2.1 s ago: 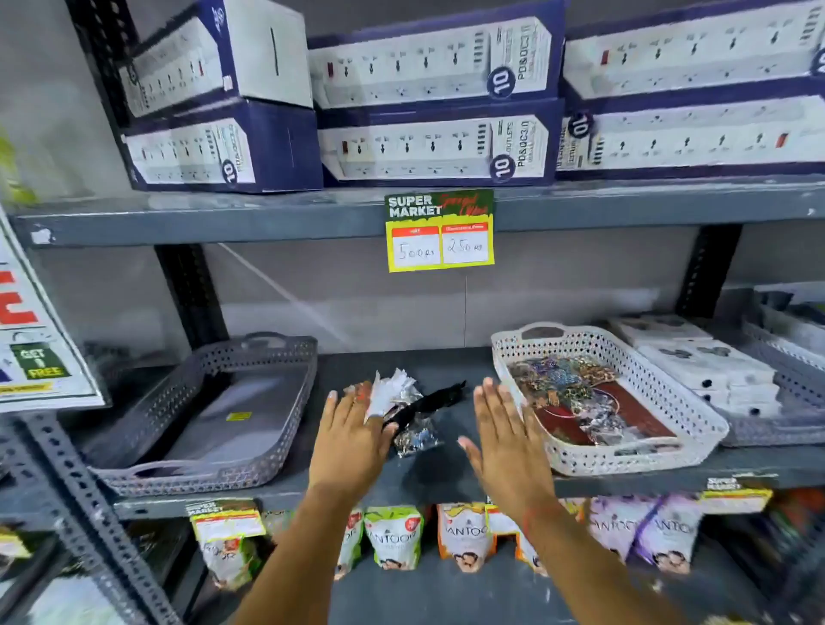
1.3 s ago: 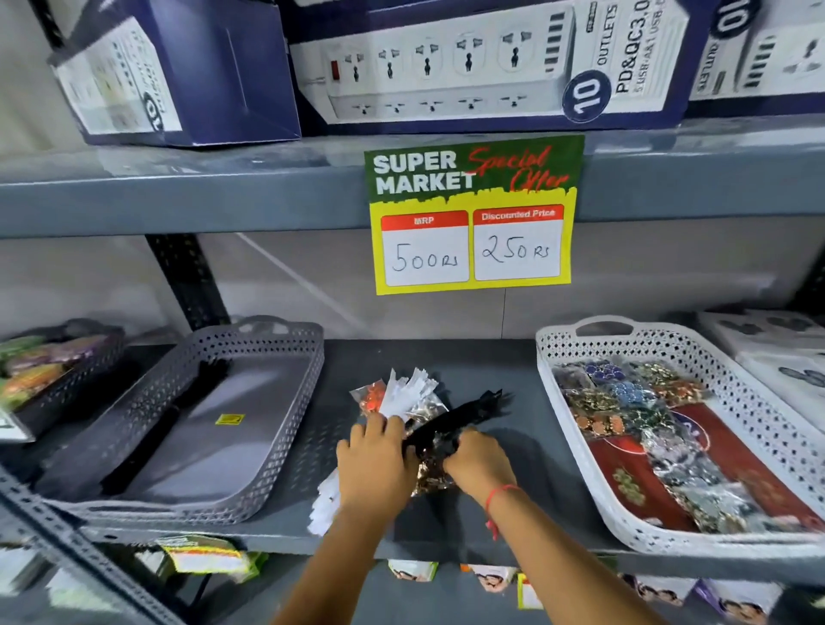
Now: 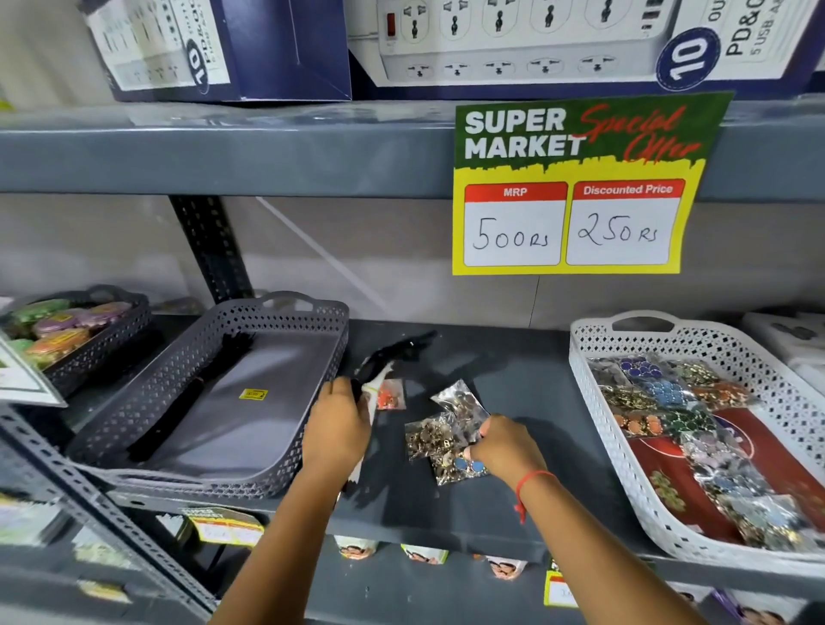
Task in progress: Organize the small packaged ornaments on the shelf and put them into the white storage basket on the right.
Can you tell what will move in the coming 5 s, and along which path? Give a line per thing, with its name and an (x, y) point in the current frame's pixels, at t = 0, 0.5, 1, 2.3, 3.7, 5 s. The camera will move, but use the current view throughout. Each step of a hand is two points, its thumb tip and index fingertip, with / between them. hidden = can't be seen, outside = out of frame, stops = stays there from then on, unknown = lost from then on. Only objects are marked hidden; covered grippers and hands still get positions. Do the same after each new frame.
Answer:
black cable tie bundle: (370, 367) (369, 386) (374, 379) (345, 423) stops
white cable tie bundle: (369, 406) (353, 373) (350, 370) (358, 429) stops
blue ornament packet: (460, 466) (460, 466) (460, 466) (460, 466) (494, 369) (504, 359)
silver ornament packet: (460, 407) (441, 407) (465, 401) (444, 403) (464, 415) (471, 448)
left hand: (361, 393)/(347, 394) (349, 423)/(340, 384) (365, 420)/(371, 395) (434, 419)/(429, 411) (459, 406)/(449, 404) (447, 464)/(451, 451)
right hand: (474, 450)/(464, 440) (467, 407)/(466, 397) (400, 390)/(401, 383) (434, 399)/(438, 393) (512, 365)/(511, 364) (480, 454)/(503, 472)

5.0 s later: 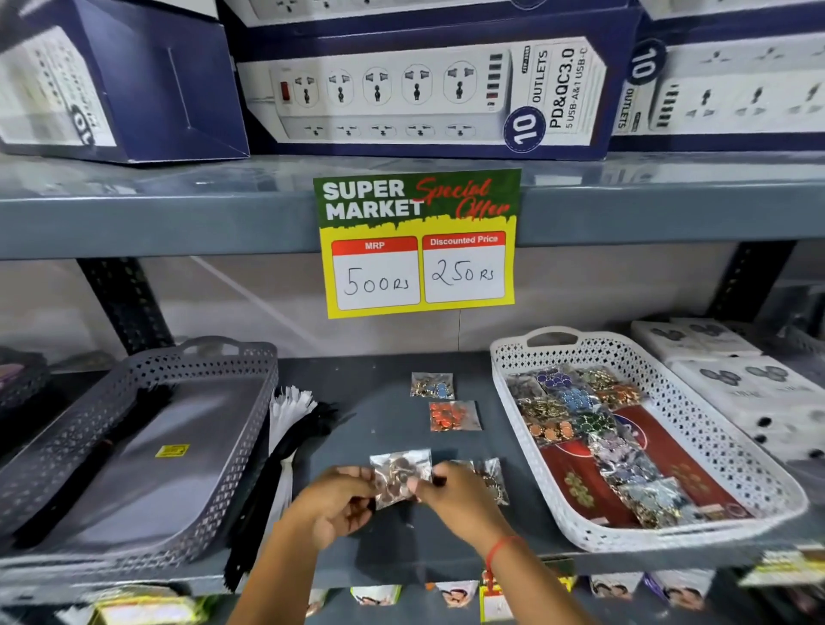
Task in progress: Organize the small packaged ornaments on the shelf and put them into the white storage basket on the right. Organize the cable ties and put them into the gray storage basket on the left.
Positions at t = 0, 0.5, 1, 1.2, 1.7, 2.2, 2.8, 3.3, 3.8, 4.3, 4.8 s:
orange ornament packet: (452, 416) (452, 416) (452, 416) (454, 416) (456, 416) (492, 388) (636, 420) (623, 410) (631, 414) (640, 418) hidden
blue ornament packet: (432, 385) (432, 385) (432, 385) (432, 385) (432, 385) (432, 385) (437, 383) (436, 374) (535, 365) (664, 459) hidden
silver ornament packet: (401, 475) (562, 425) (561, 440) (561, 445) (560, 459) (560, 459) (560, 459) (560, 459) (560, 459) (560, 459) hidden
gold ornament packet: (485, 479) (475, 482) (473, 446) (518, 413) (581, 504) (574, 505) (574, 505) (574, 505) (574, 505) hidden hidden
left hand: (379, 495)/(380, 482) (448, 473)/(457, 450) (452, 455)/(459, 442) (461, 421)/(468, 417) (451, 416)/(431, 412) (479, 396)/(471, 388) (427, 381)/(420, 375) (438, 390)/(435, 386) (531, 368)/(526, 363) (626, 439)/(605, 421) (505, 379)/(508, 387)
right hand: (409, 481)/(430, 495) (592, 442)/(584, 434) (486, 437)/(486, 428) (530, 422)/(535, 414) (582, 500)/(614, 507) (508, 392)/(505, 389) (646, 419)/(652, 413) (631, 383)/(626, 369) (543, 362)/(551, 358) (702, 441)/(696, 434) (585, 360)/(586, 368)

